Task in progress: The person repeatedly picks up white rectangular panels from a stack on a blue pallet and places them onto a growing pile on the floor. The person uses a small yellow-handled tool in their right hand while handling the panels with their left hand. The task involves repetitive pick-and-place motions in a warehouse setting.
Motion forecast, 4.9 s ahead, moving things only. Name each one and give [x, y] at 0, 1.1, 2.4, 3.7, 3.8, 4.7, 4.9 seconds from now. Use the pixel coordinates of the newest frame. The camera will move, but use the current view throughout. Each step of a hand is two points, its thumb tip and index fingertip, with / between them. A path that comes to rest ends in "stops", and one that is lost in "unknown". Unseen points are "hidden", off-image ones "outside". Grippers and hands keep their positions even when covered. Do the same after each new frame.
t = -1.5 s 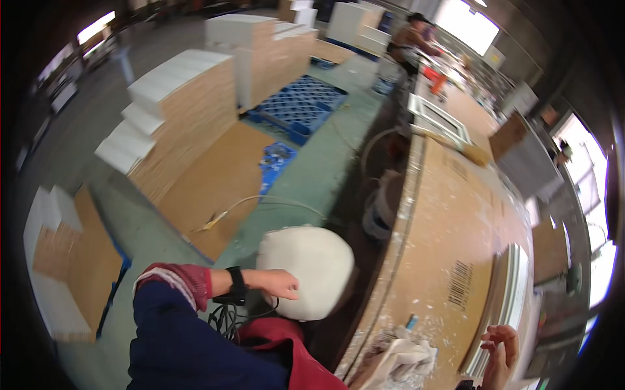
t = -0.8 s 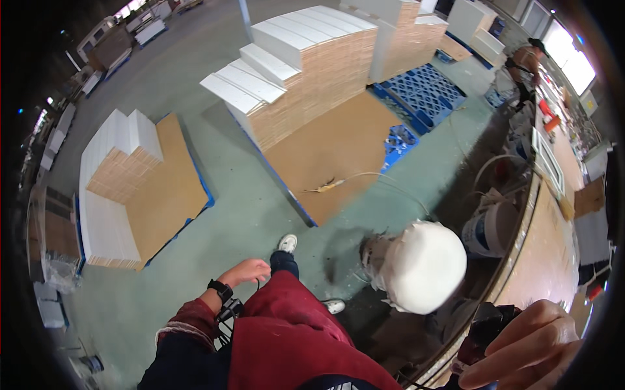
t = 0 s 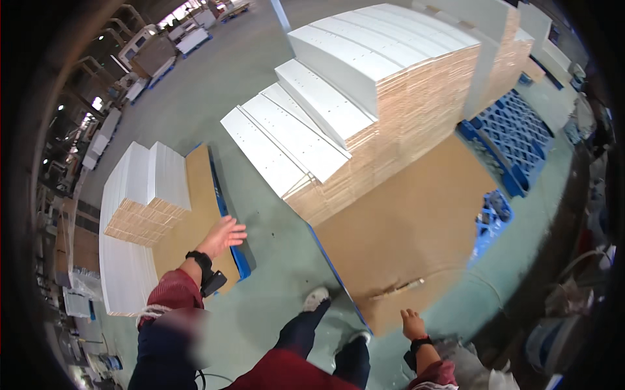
yellow-handled air blow gun: [393, 291] [380, 294] [449, 214] [438, 140] [436, 144] [475, 107] [471, 157]
white drilled panel: [322, 97] [322, 97] [317, 90] [310, 76] [305, 76] [289, 71] [295, 91]
left hand: [235, 219]/[234, 217] [266, 157]/[256, 146] [347, 144]/[335, 154] [334, 107]/[332, 116] [324, 108]/[322, 115] [256, 123]/[272, 134] [256, 146]/[273, 157]
right hand: [407, 322]/[402, 311] [385, 300]/[389, 287] [433, 226]/[442, 211] [437, 166]/[433, 145] [437, 170]/[432, 149] [469, 122]/[469, 128] [477, 171]/[460, 173]

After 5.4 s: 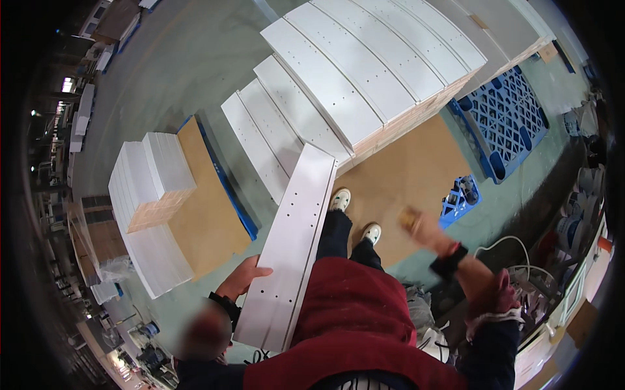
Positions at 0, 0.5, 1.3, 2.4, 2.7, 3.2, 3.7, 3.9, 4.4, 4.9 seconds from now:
yellow-handled air blow gun: [408, 218] [383, 291] [382, 279] [380, 269] [383, 266] [386, 273] [382, 278] [383, 279] [386, 274] [418, 236]
white drilled panel: [292, 244] [284, 231] [263, 239] [278, 140] stops
white drilled panel: [296, 107] [296, 107] [296, 107] [296, 107] [296, 107] [296, 107] [296, 107] [301, 114] [295, 124] [295, 266]
left hand: [271, 269]/[278, 253] [268, 249]/[277, 239] [253, 263]/[261, 251] [289, 173]/[288, 171] [286, 171]/[276, 167] [336, 174]/[335, 181] [328, 170]/[325, 176] [328, 165]/[323, 172] [306, 151]/[302, 143] [242, 324]/[249, 305]
right hand: [401, 227]/[400, 217] [387, 299]/[378, 284] [372, 292]/[373, 283] [373, 273]/[378, 265] [375, 269]/[380, 261] [377, 275]/[383, 268] [375, 282]/[381, 274] [376, 282]/[382, 274] [378, 277]/[383, 271] [405, 255]/[408, 248]

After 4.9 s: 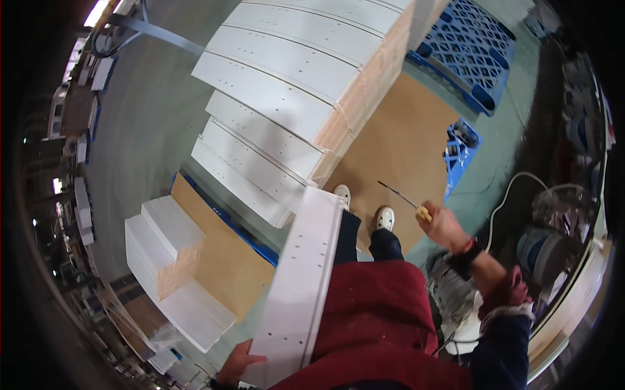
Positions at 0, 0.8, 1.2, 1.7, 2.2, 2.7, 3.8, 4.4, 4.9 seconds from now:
yellow-handled air blow gun: [420, 210] [429, 302] [421, 276] [454, 271] [436, 255] [443, 246] [408, 259] [403, 272] [406, 268]
white drilled panel: [298, 288] [365, 246] [364, 215] [300, 242] [268, 287] [240, 184] [250, 169] stops
left hand: [266, 359]/[269, 338] [330, 276]/[343, 277] [344, 261]/[352, 270] [249, 325]/[260, 312] [256, 378]/[257, 362] [261, 223]/[263, 215] [290, 174]/[289, 177] [292, 176]/[290, 171] [273, 146]/[275, 146]
right hand: [413, 236]/[414, 227] [429, 301]/[428, 292] [418, 278]/[421, 269] [446, 274]/[449, 270] [432, 261]/[434, 254] [437, 253]/[437, 247] [403, 262]/[406, 254] [399, 274]/[403, 265] [402, 271]/[405, 262]

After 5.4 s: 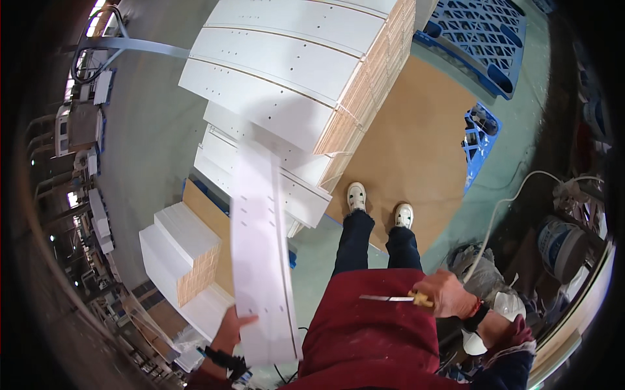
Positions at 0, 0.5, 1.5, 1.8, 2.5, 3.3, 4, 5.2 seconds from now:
yellow-handled air blow gun: [417, 298] [463, 279] [469, 258] [472, 275] [464, 277] [452, 264] [436, 273] [429, 277]
white drilled panel: [260, 252] [367, 278] [355, 232] [370, 248] [288, 299] [254, 192] [251, 184] [251, 184]
white drilled panel: [283, 152] [283, 152] [283, 152] [283, 152] [283, 152] [283, 152] [283, 152] [261, 149]
left hand: [256, 319]/[257, 304] [328, 321]/[336, 302] [342, 271]/[349, 282] [336, 284]/[351, 284] [270, 380]/[276, 371] [284, 220]/[286, 214] [282, 206]/[273, 201] [282, 166]/[282, 170]
right hand: [417, 302]/[418, 292] [455, 294]/[458, 288] [447, 276]/[450, 266] [467, 275]/[469, 270] [459, 284]/[461, 278] [446, 269]/[449, 262] [429, 277]/[434, 269] [424, 279]/[429, 271]

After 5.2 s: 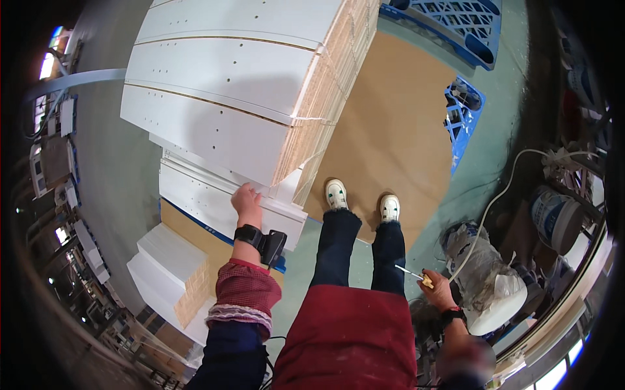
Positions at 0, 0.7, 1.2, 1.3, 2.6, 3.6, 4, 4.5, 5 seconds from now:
yellow-handled air blow gun: [425, 280] [431, 268] [429, 255] [428, 256] [444, 276] [482, 269] [483, 250] [444, 341] [480, 264]
white drilled panel: [220, 170] [216, 158] [219, 148] [217, 149] [209, 289] [388, 291] [393, 299] [406, 251] [388, 276]
left hand: [247, 182]/[248, 185] [245, 171]/[247, 176] [251, 171]/[252, 174] [246, 173]/[249, 175] [239, 360]/[238, 346] [360, 315]/[364, 302] [359, 326]/[364, 315] [376, 278]/[377, 280] [351, 308]/[366, 306]
right hand: [419, 283]/[424, 274] [425, 273]/[428, 263] [423, 261]/[425, 252] [422, 262]/[424, 253] [436, 283]/[436, 272] [479, 276]/[482, 270] [475, 261]/[477, 256] [441, 344]/[443, 333] [472, 269]/[476, 266]

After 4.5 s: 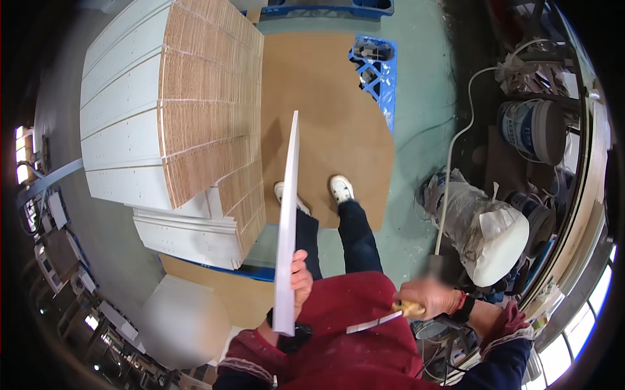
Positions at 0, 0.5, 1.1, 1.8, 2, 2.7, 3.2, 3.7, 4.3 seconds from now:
yellow-handled air blow gun: [404, 310] [432, 211] [441, 234] [409, 211] [396, 211] [378, 230] [386, 227] [380, 223] [374, 219]
white drilled panel: [288, 224] [288, 252] [250, 269] [241, 338] [199, 322] [190, 241] [176, 239] stops
white drilled panel: [181, 209] [181, 209] [181, 209] [181, 209] [181, 209] [181, 209] [181, 209] [183, 206] [170, 201]
left hand: [288, 259]/[291, 260] [277, 292]/[296, 288] [252, 310]/[268, 310] outside/[263, 382] [234, 361]/[233, 348] [225, 254]/[230, 253] [159, 223]/[159, 222] [140, 208]/[140, 207] [123, 200]/[125, 199]
right hand: [403, 314]/[400, 301] [424, 219]/[428, 215] [433, 240]/[435, 233] [403, 221]/[404, 215] [392, 222]/[392, 214] [372, 240]/[374, 228] [382, 237]/[384, 227] [378, 231]/[382, 217] [369, 228]/[378, 222]

